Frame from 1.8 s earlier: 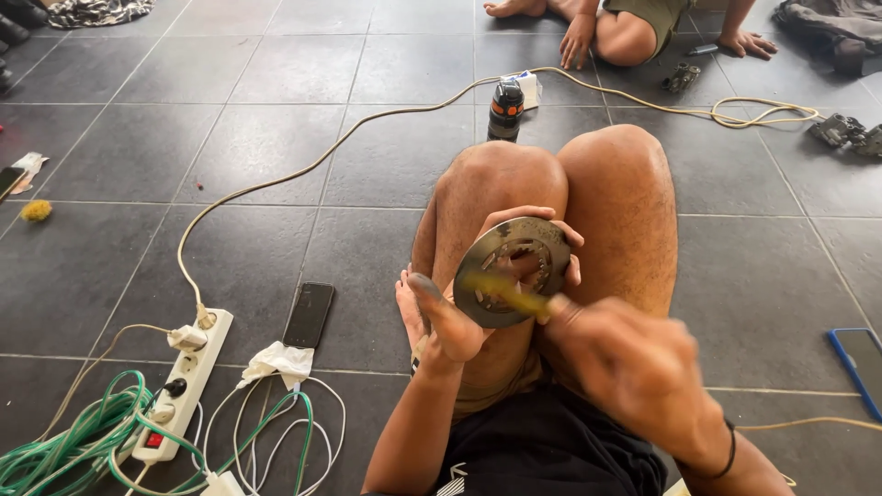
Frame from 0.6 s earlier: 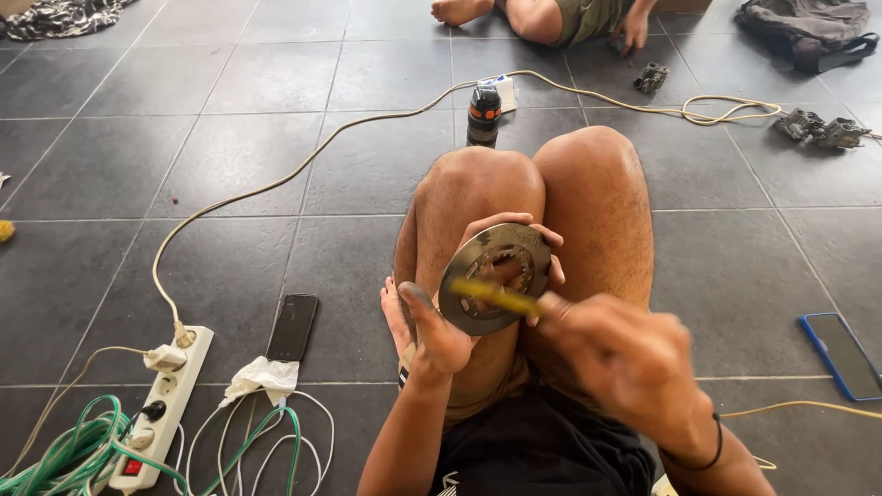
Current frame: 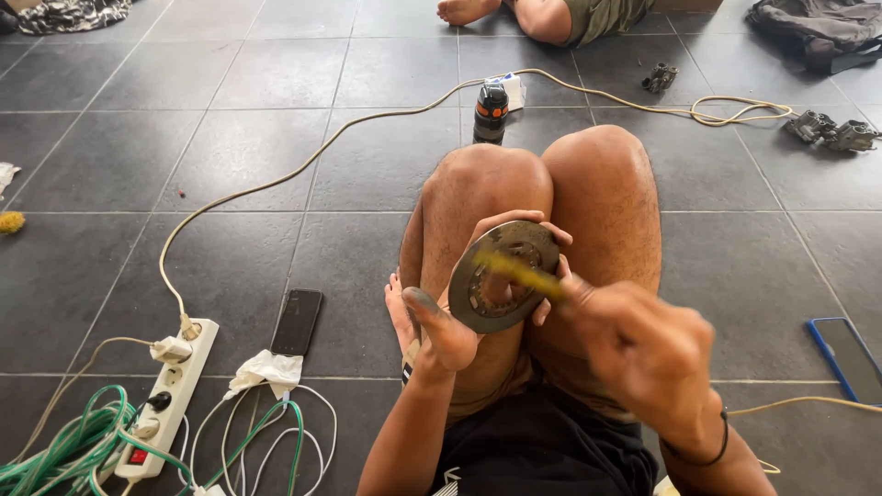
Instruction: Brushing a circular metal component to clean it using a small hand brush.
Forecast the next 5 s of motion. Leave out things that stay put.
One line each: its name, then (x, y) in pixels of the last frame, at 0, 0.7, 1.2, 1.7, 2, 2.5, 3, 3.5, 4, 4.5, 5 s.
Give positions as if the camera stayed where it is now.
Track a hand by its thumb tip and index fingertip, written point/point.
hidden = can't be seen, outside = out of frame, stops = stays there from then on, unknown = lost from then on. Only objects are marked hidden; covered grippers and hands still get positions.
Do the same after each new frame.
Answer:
small yellow hand brush: (524, 274) (488, 316) (506, 289) (526, 266) (506, 289) (531, 249) (526, 273) (491, 311) (496, 305) (511, 274) (531, 251)
left hand: (401, 298)/(537, 220) (395, 298)/(532, 222) (390, 294)/(531, 222) (397, 301)/(532, 222) (393, 297)/(532, 224) (397, 302)/(535, 220) (392, 291)/(533, 223) (402, 290)/(479, 256) (406, 295)/(535, 227) stops
right hand: (574, 306)/(569, 300) (544, 345)/(541, 333) (562, 324)/(551, 310) (575, 300)/(572, 303) (568, 324)/(555, 321) (589, 286)/(578, 276) (580, 304)/(574, 304) (549, 338)/(541, 325) (563, 334)/(543, 317) (570, 312)/(558, 292) (582, 292)/(582, 275)

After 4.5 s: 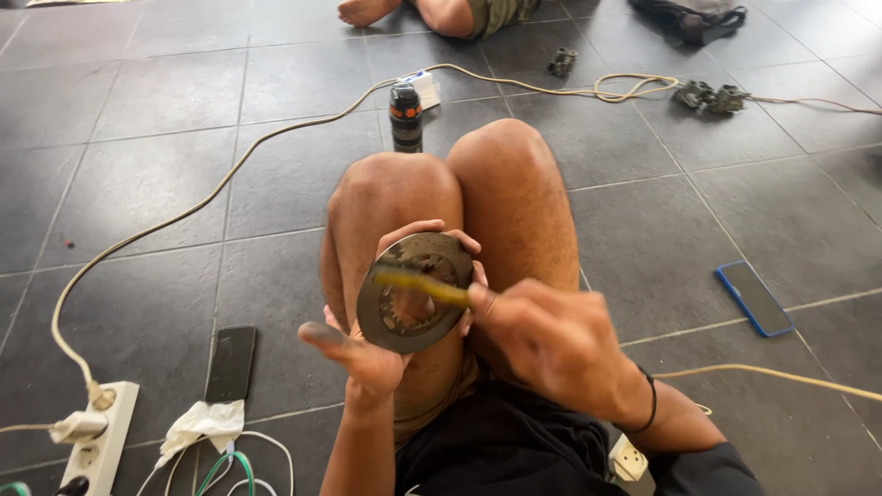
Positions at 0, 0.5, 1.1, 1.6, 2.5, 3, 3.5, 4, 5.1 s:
small yellow hand brush: (425, 285) (443, 257) (445, 272) (454, 261) (410, 319) (426, 288) (444, 254) (440, 257) (437, 262)
right hand: (489, 314)/(473, 297) (498, 291)/(495, 274) (494, 299)/(491, 299) (505, 288)/(501, 274) (469, 344)/(460, 333) (488, 322)/(466, 296) (503, 292)/(494, 288) (494, 289)/(491, 274) (497, 294)/(492, 278)

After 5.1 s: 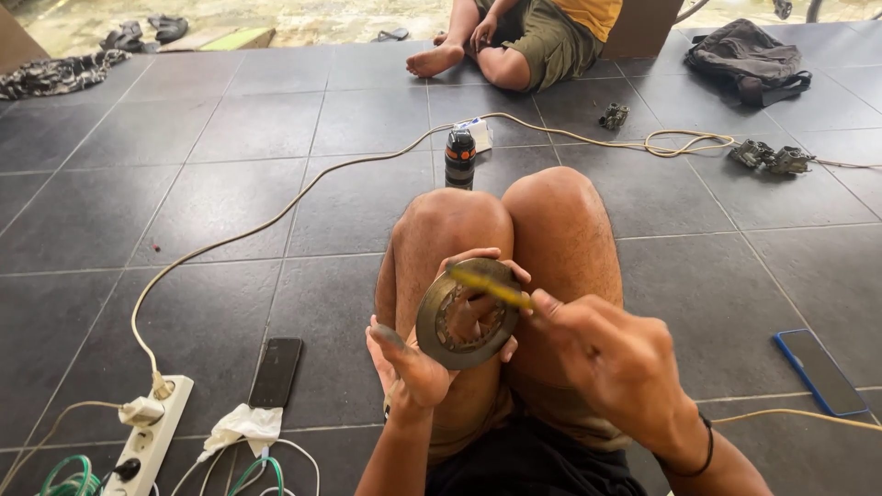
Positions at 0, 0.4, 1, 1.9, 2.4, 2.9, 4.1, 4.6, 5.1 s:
small yellow hand brush: (491, 288) (460, 341) (455, 354) (479, 301) (491, 286) (477, 303) (490, 279) (482, 300) (464, 329)
left hand: (367, 331)/(496, 257) (370, 325)/(494, 261) (370, 329)/(494, 257) (365, 330)/(492, 255) (367, 333)/(495, 255) (365, 326)/(494, 256) (369, 335)/(492, 252) (357, 333)/(485, 254) (366, 328)/(453, 287)
right hand: (544, 323)/(540, 308) (520, 372)/(504, 355) (514, 381)/(501, 364) (538, 336)/(518, 311) (545, 321)/(536, 311) (534, 331)/(523, 329) (539, 317)/(535, 299) (534, 328)/(518, 311) (525, 360)/(509, 340)

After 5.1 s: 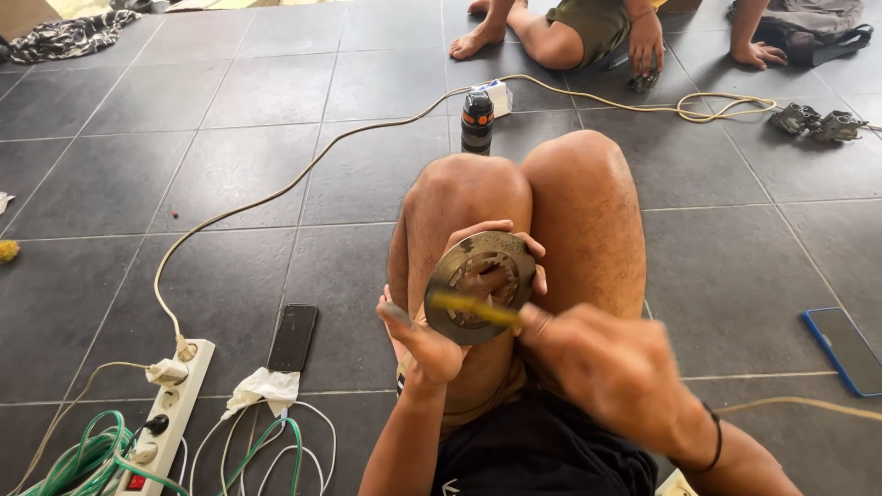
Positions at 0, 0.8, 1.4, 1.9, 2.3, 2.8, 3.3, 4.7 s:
small yellow hand brush: (477, 307) (480, 297) (513, 253) (480, 299) (504, 265) (484, 289) (464, 315) (478, 308)
left hand: (376, 303)/(466, 261) (373, 304)/(508, 232) (372, 305)/(508, 230) (379, 311)/(495, 264) (373, 311)/(505, 232) (414, 308)/(470, 258) (447, 302)/(432, 272) (413, 309)/(466, 261)
right hand: (540, 340)/(524, 320) (542, 336)/(526, 313) (561, 314)/(546, 300) (542, 336)/(526, 318) (549, 317)/(538, 303) (545, 313)/(536, 304) (532, 335)/(516, 306) (541, 322)/(532, 315)

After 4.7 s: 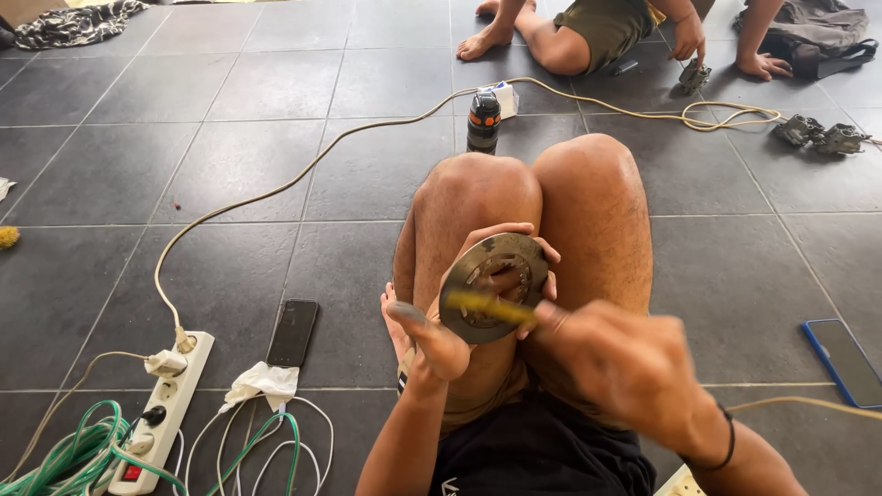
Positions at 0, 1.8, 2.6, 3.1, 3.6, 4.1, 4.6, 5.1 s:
small yellow hand brush: (493, 307) (520, 261) (524, 253) (502, 294) (482, 317) (511, 282) (529, 256) (495, 301)
left hand: (429, 306)/(483, 261) (412, 300)/(505, 237) (402, 297)/(516, 247) (413, 297)/(507, 268) (473, 303)/(424, 288) (426, 303)/(486, 255) (384, 299)/(530, 231) (403, 299)/(494, 240)
right hand: (557, 324)/(548, 317) (576, 309)/(563, 290) (582, 311)/(560, 302) (563, 323)/(549, 303) (553, 338)/(535, 314) (570, 318)/(555, 303) (573, 311)/(571, 319) (555, 330)/(546, 307)

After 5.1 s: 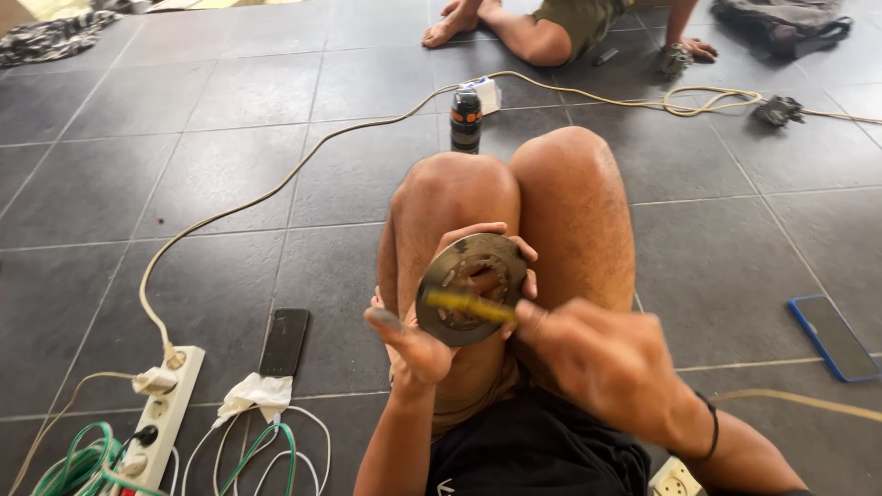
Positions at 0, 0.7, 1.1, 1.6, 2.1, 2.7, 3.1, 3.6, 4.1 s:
small yellow hand brush: (473, 306) (488, 282) (465, 319) (460, 323) (493, 256) (480, 282) (468, 308) (458, 323) (456, 323)
left hand: (379, 311)/(470, 243) (365, 315)/(495, 234) (359, 315)/(491, 243) (363, 313)/(497, 242) (362, 312)/(499, 238) (361, 309)/(492, 233) (357, 310)/(492, 245) (362, 307)/(493, 251) (364, 311)/(487, 275)
right hand: (534, 331)/(523, 309) (548, 317)/(534, 296) (535, 337)/(517, 320) (548, 339)/(519, 317) (557, 303)/(538, 285) (543, 312)/(524, 293) (535, 326)/(520, 310) (531, 337)/(515, 326) (531, 334)/(508, 313)

